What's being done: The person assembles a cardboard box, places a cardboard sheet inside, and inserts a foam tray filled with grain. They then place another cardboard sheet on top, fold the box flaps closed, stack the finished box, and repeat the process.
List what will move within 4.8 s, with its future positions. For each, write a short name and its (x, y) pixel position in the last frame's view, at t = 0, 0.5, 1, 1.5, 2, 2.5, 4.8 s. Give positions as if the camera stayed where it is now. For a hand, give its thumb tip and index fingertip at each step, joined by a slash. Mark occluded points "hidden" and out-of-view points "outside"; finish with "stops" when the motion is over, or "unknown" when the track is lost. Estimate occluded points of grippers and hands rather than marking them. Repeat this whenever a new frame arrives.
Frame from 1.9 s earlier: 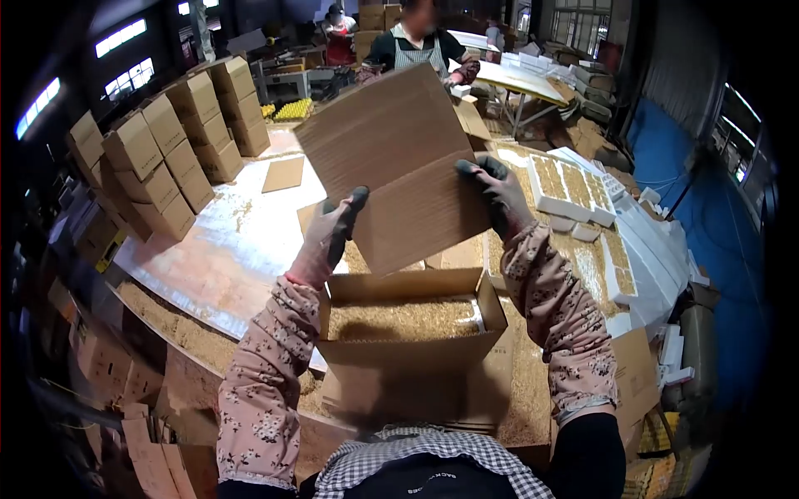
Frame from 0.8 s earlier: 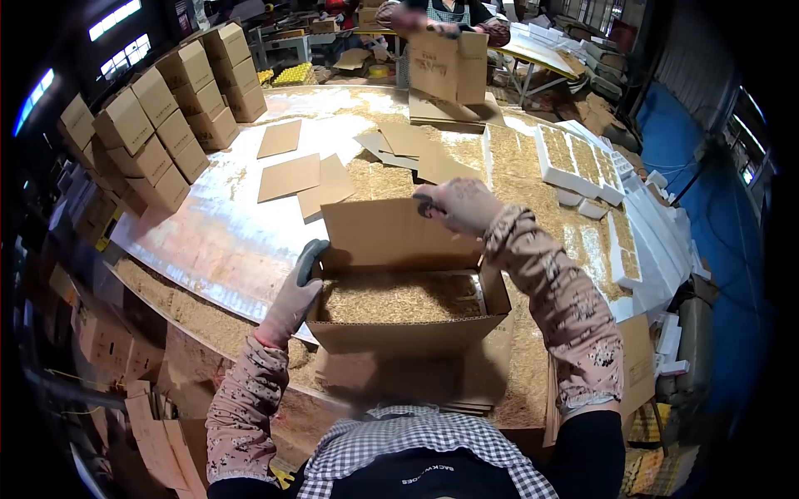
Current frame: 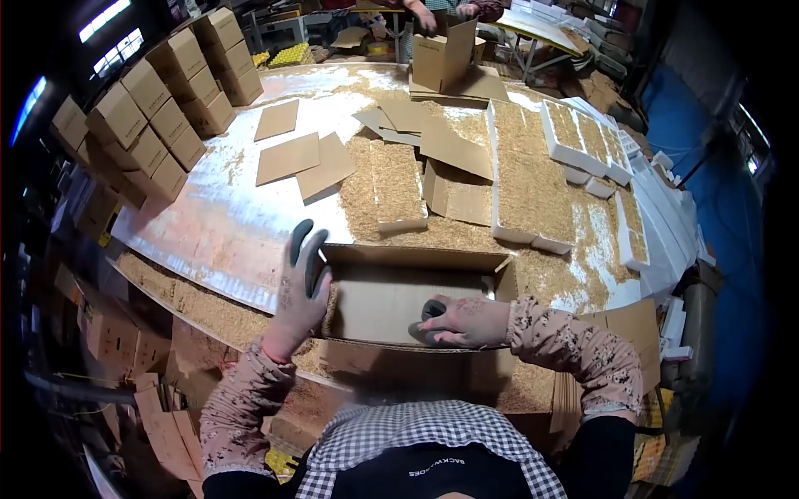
brown cardboard sheet: (399, 303) (396, 306) (397, 308) (240, 229) (280, 184) stops
brown cardboard box: (415, 306) (409, 303) (408, 311) (253, 239) (288, 204) stops
brown cardboard box: (412, 372) (412, 372) (412, 372) (412, 372) (415, 313) (505, 285) (467, 280)
left hand: (330, 279)/(337, 243) (338, 322)/(359, 304) (322, 312)/(313, 282) (204, 258)/(219, 258) (265, 274)/(267, 262) (381, 260)/(331, 209) (369, 271)/(364, 247)
right hand: (437, 341)/(418, 328) (446, 329)/(436, 302) (492, 322)/(485, 309) (291, 208)/(306, 206) (508, 277)/(521, 269) (575, 251)/(579, 227) (373, 356)/(369, 336)

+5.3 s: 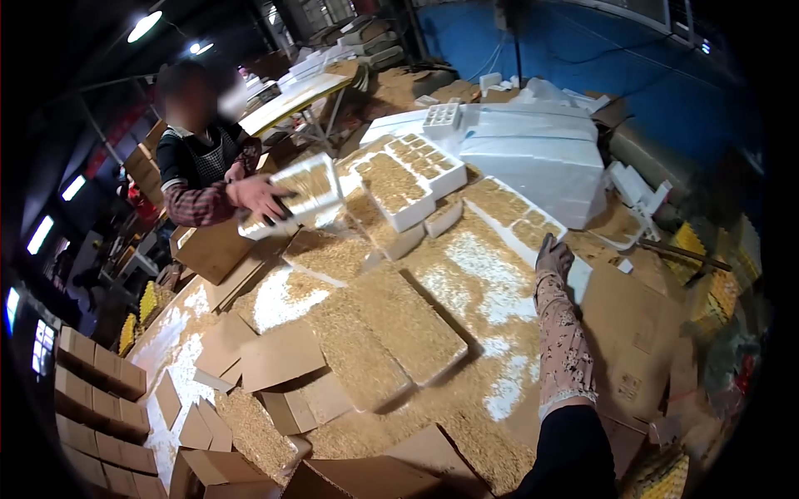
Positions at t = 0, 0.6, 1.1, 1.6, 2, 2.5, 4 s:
white foam tray of grain: (511, 240) (503, 285) hidden outside outside outside hidden
white foam tray of grain: (418, 322) (418, 322) (418, 322) (418, 322) (408, 326) (391, 281) outside

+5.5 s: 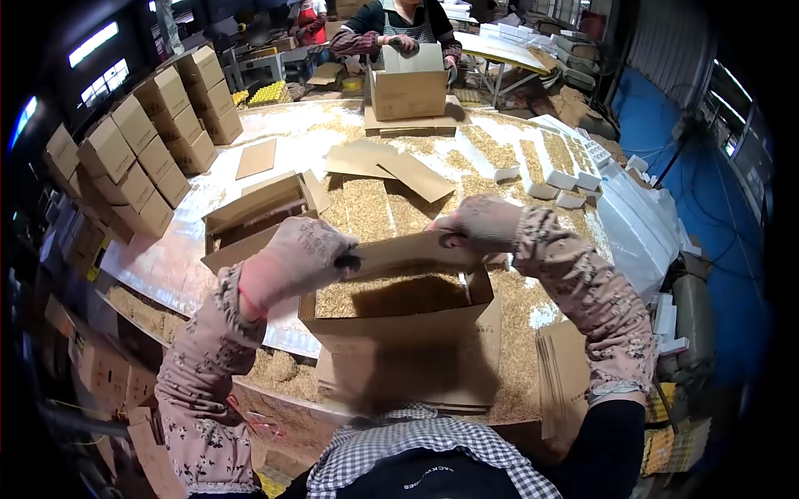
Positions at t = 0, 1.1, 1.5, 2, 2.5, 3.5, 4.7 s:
brown cardboard box: (397, 312) (392, 302) (395, 303) (396, 300) (398, 316) (385, 331) (233, 184)
brown cardboard sheet: (402, 254) (386, 255) (381, 272) (378, 302) (399, 322) (397, 335) (270, 161)
left hand: (347, 269)/(343, 257) (368, 358)/(368, 339) (351, 358)/(356, 346) (346, 345)/(352, 328) (378, 354)/(379, 339) (323, 347)/(284, 313) (154, 199)/(169, 193)
right hand: (449, 241)/(432, 235) (406, 228)/(403, 225) (411, 254)/(409, 247) (416, 298)/(388, 299) (450, 337)/(430, 311) (475, 310)/(473, 306) (307, 164)/(313, 161)

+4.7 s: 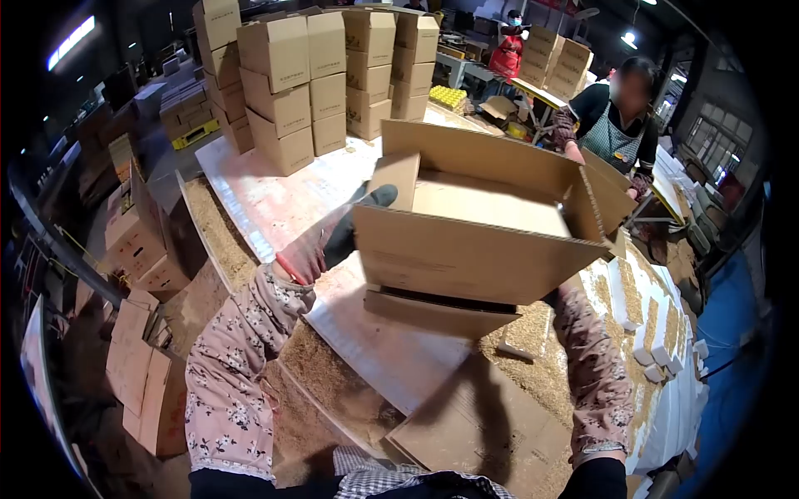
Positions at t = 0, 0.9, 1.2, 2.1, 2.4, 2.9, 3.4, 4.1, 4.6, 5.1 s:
brown cardboard box: (474, 231) (491, 246) (483, 244) (468, 242) (466, 242) (470, 254) (468, 242) (457, 239) stops
brown cardboard sheet: (487, 207) (519, 202) (517, 199) (477, 215) (468, 217) (472, 246) (488, 234) hidden hidden hidden
brown cardboard box: (481, 430) (481, 430) (481, 430) (481, 430) (481, 430) (481, 430) (481, 430) (493, 442) (598, 453) (578, 454)
left hand: (387, 193)/(397, 188) (384, 240)/(389, 224) (384, 257)/(389, 235) (378, 253)/(384, 241) (370, 240)/(387, 237) (400, 286)/(422, 242) (411, 253)/(427, 239) (475, 394)/(460, 370) (582, 442)/(606, 413) (571, 408)/(596, 383)
right hand: (533, 247)/(535, 244) (593, 279)/(580, 264) (591, 283)/(594, 253) (587, 251)/(565, 226) (566, 254)/(549, 233) (517, 249)/(524, 271) (549, 242)/(537, 246) (554, 446)/(566, 438) (640, 445)/(663, 425) (625, 483)/(613, 482)

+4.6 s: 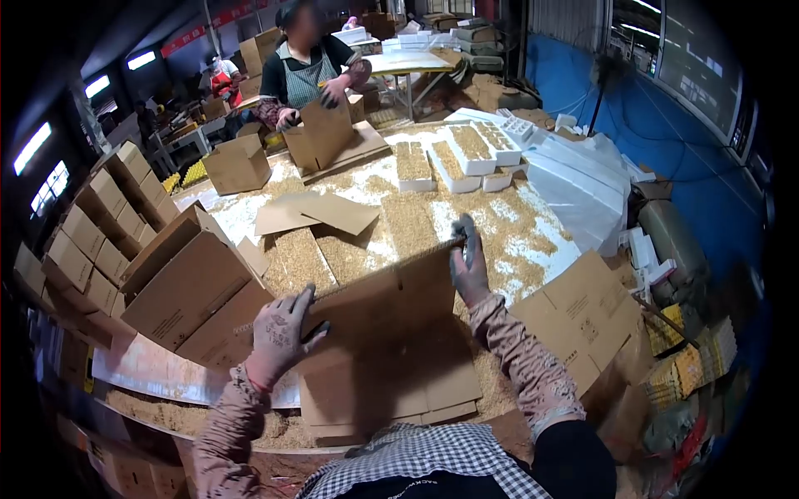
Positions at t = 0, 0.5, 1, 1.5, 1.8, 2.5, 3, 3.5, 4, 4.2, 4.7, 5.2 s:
brown cardboard box: (381, 312) (372, 329) (386, 340) (365, 329) (378, 337) (362, 353) (361, 347) (360, 336) (355, 339) (341, 338) (324, 342) (326, 347)
white foam tray of grain: (412, 225) (412, 225) (412, 225) (412, 225) (412, 225) (405, 233) (445, 251) (427, 236) (358, 332) (333, 333) stops
white foam tray of grain: (300, 259) (300, 259) (300, 259) (300, 259) (300, 259) (300, 259) (300, 259) (300, 259) (300, 259) (300, 259) (300, 259) (341, 245)
brown cardboard sheet: (340, 213) (340, 213) (340, 213) (340, 213) (340, 213) (340, 213) (340, 213) (340, 213) (340, 213) (340, 213) (304, 191) (296, 198)
left hand: (317, 324)/(300, 288) (293, 308)/(289, 276) (429, 369)/(453, 342) (299, 345)/(294, 289) (299, 365)/(305, 356) (277, 342)/(269, 319) (277, 331)/(283, 319) (279, 322)/(285, 301) (281, 338)/(285, 313) (263, 337)/(268, 317) (250, 319)/(244, 313) (248, 326)/(249, 319)
right hand: (451, 258)/(454, 220) (449, 308)/(444, 317) (413, 280)/(412, 250) (451, 333)/(436, 315) (307, 354)/(304, 337) (414, 267)/(419, 247) (489, 243)/(501, 236) (507, 235)/(501, 208) (417, 302)/(426, 297) (361, 306)/(376, 299) (305, 210)/(306, 211) (359, 210)/(363, 216)

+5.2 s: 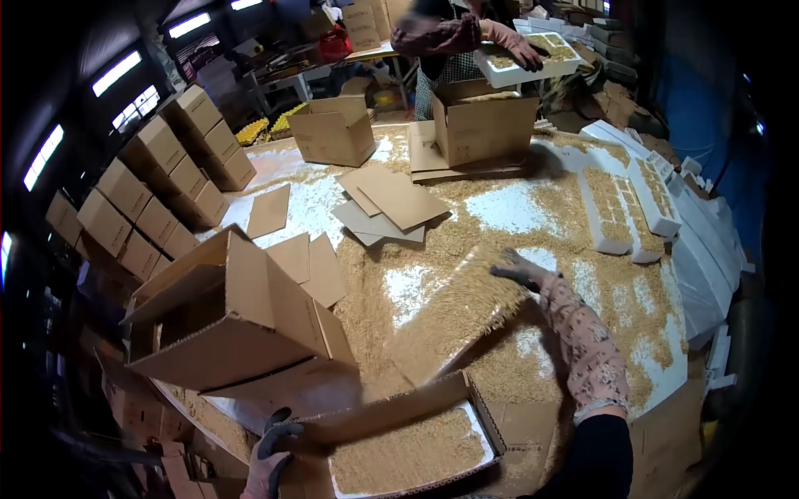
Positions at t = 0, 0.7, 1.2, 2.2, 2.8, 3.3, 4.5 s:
brown cardboard box: (393, 447) (396, 491) outside (331, 457) (380, 479) (378, 493) (387, 488)
white foam tray of grain: (456, 314) (570, 433) (405, 492) (354, 469) (354, 469) (354, 469) hidden
brown cardboard sheet: (325, 271) (325, 271) (329, 263) (338, 250) (313, 337) (356, 457) (400, 491)
left hand: (293, 454)/(297, 428) (291, 476)/(302, 454) (309, 487)/(311, 467) (276, 446)/(293, 428) (284, 457)/(296, 429) (285, 470)/(289, 437) outside
right hand: (494, 266)/(494, 267) (674, 406)/(669, 361) (487, 467)/(524, 402) (348, 273)/(361, 249) (497, 398)/(473, 353) (461, 443)/(409, 437) (468, 498)/(442, 482)

